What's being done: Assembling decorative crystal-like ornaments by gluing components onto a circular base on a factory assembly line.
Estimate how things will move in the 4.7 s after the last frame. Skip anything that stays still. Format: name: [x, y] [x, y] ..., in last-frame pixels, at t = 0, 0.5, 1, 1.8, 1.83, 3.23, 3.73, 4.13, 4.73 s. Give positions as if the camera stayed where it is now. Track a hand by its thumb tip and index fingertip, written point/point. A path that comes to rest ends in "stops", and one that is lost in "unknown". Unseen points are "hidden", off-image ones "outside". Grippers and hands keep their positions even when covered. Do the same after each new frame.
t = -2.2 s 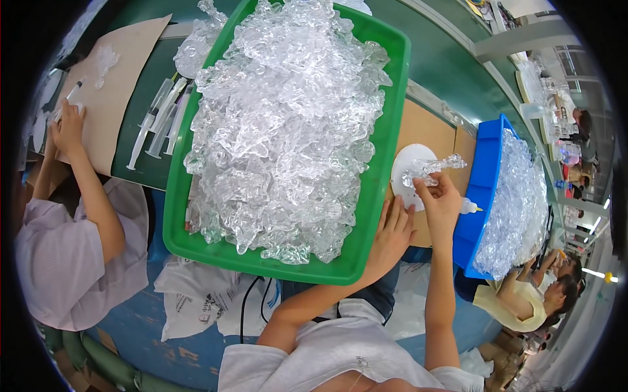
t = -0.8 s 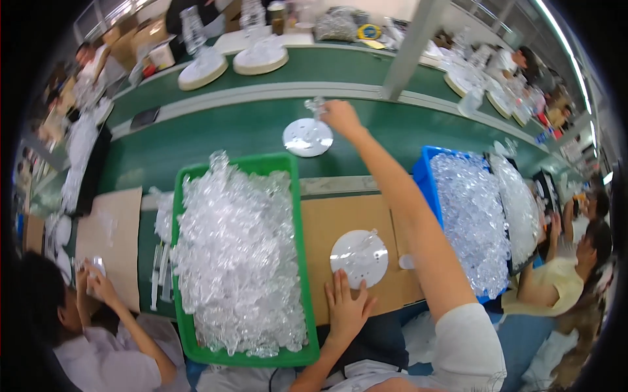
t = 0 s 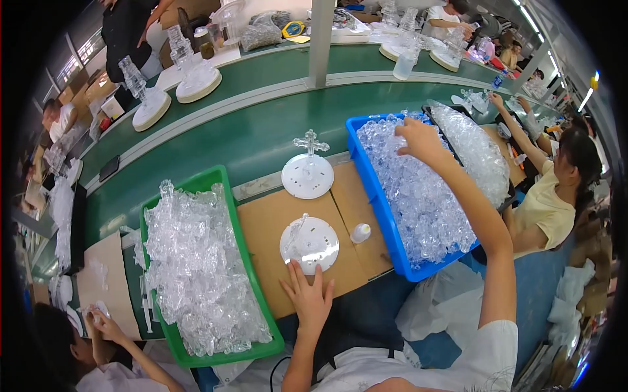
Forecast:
white round base with crystal cross: [309, 245] [309, 245] [309, 245] [316, 243] [317, 243] [328, 236] stops
small glue bottle with yellow tip: [360, 233] [360, 233] [360, 233] [358, 283] [358, 283] [365, 277] [365, 281] [350, 279] [352, 278]
small clear crystal ornament: hidden [318, 264] [311, 257] [343, 248] stops
left hand: [331, 282]/[317, 266] [329, 283]/[315, 270] [329, 285]/[312, 264] [340, 283]/[322, 260] [339, 283]/[321, 260] [344, 279]/[336, 255] [314, 274]/[308, 253] [316, 275]/[311, 255] unknown
right hand: [403, 151]/[401, 136] [338, 266]/[331, 255] [330, 264]/[321, 259] [351, 291]/[361, 275] [351, 290]/[361, 274] [356, 282]/[363, 270] [355, 286]/[365, 273] [344, 285]/[356, 277] [344, 284]/[356, 276]

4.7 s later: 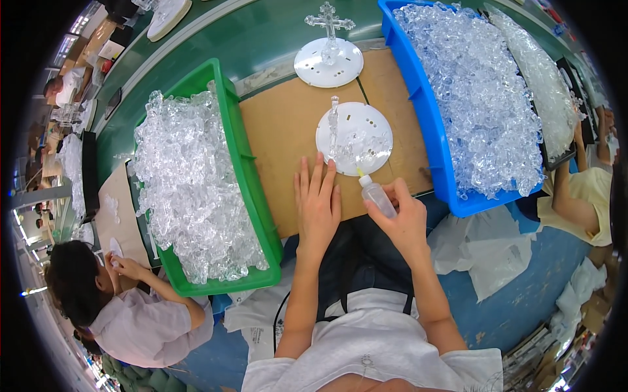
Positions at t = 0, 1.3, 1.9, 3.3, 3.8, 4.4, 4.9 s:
white round base with crystal cross: [354, 139] [357, 139] [262, 30] outside stops
small glue bottle with yellow tip: [378, 197] [408, 146] stops
clear crystal figurine: hidden hidden hidden hidden [196, 80] [339, 202] [342, 192]
right hand: [368, 202]/[386, 195] [393, 153]/[417, 138] [441, 247]/[448, 213] [226, 85]/[219, 75] [200, 82]/[192, 73] [355, 221]/[343, 185] [346, 190]/[344, 170]

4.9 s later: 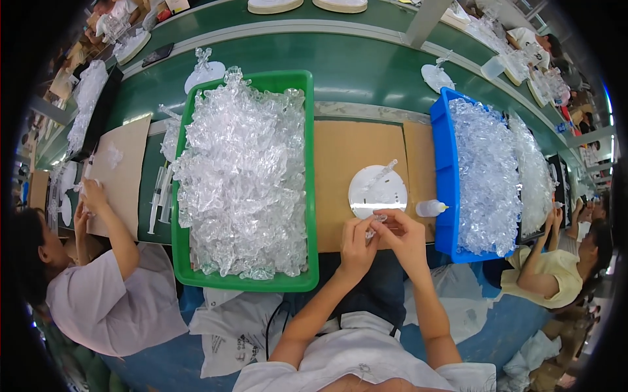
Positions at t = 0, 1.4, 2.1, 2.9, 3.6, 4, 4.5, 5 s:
clear crystal figurine: [374, 226] [374, 207] [363, 200] stops
small clear crystal ornament: hidden hidden hidden hidden [402, 226] [389, 217] [389, 210] [390, 211]
left hand: [376, 229]/[371, 217] [362, 233]/[365, 225] [368, 245]/[357, 225] [356, 237]/[350, 221] [359, 233]/[356, 217] stops
right hand: [377, 225]/[378, 209] [373, 215]/[383, 202] [325, 78]/[332, 47] [440, 120]/[438, 96] [398, 233]/[400, 225] [377, 223]/[395, 214] [383, 215]/[396, 211] [381, 216]/[395, 213]

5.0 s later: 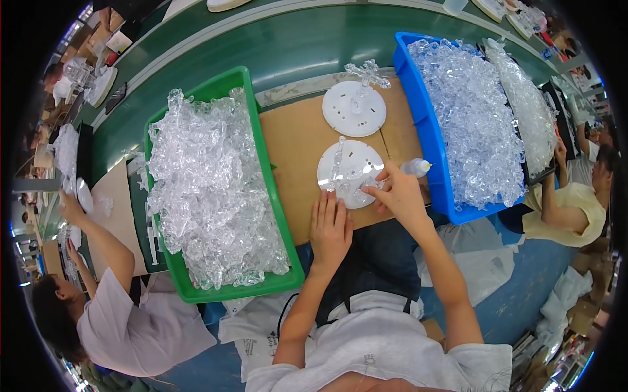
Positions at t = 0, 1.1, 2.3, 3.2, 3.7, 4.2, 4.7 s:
small glue bottle with yellow tip: [415, 169] [406, 215] [397, 214] [387, 215] [382, 218] [376, 222] [373, 223]
small clear crystal ornament: [371, 182] [373, 168] stops
left hand: [349, 215]/[342, 199] [359, 217]/[354, 191] [367, 207]/[360, 183] [332, 210]/[328, 187] [336, 208]/[332, 186] stops
right hand: [364, 189]/[380, 182] [396, 217]/[417, 200] [386, 217]/[394, 203] [377, 219]/[386, 203] [373, 224]/[381, 209] [367, 227]/[376, 211] [364, 226]/[373, 211]

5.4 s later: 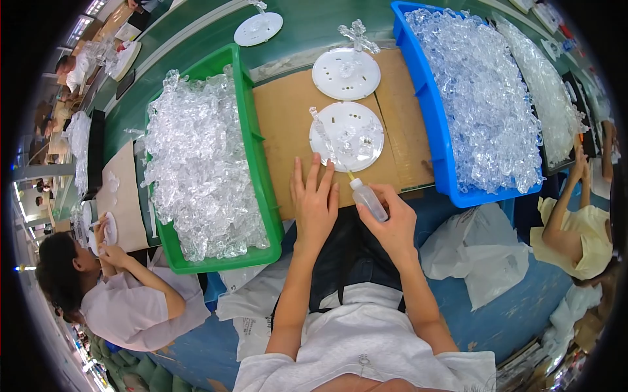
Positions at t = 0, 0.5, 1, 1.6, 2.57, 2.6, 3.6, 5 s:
white round base with crystal cross: [346, 136] [346, 136] [346, 136] outside outside stops
white round base with crystal cross: [258, 28] [258, 28] [258, 28] [258, 28] [299, 149] [298, 151] [314, 150] [314, 150]
small glue bottle with yellow tip: [369, 200] [402, 113] [401, 121] stops
clear crystal figurine: hidden hidden hidden hidden hidden hidden [327, 195] [314, 158]
left hand: [335, 185]/[330, 164] [323, 176]/[319, 160] [317, 182]/[313, 166] [319, 189]/[317, 174] [342, 189]/[323, 166] [342, 188]/[323, 165] [339, 201]/[341, 179] [360, 201]/[347, 177]
right hand: [363, 205]/[375, 186] [388, 123]/[410, 105] [352, 135]/[326, 122] outside [313, 118]/[296, 112] [311, 122]/[293, 115] [354, 192]/[325, 182] [323, 168]/[328, 157]

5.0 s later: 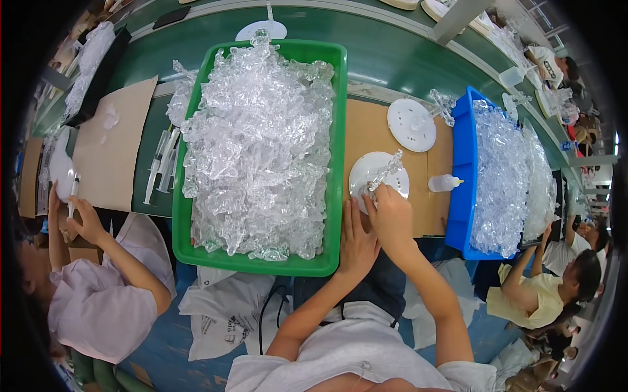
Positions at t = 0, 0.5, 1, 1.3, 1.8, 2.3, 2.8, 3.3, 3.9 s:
white round base with crystal cross: [261, 31] [261, 31] [261, 31] [261, 31] [261, 31] [261, 31] [261, 31] [261, 31] [397, 55]
clear crystal figurine: [372, 188] [376, 188] [380, 187] [372, 189] [374, 188] [385, 192] [375, 193] stops
right hand: [366, 198]/[375, 190] [373, 194]/[381, 185] [384, 191]/[389, 182] [373, 192]/[384, 186] [373, 193]/[382, 184] [394, 194]/[397, 185] [377, 194]/[389, 191] [392, 185]/[398, 171] [411, 43]/[409, 36]

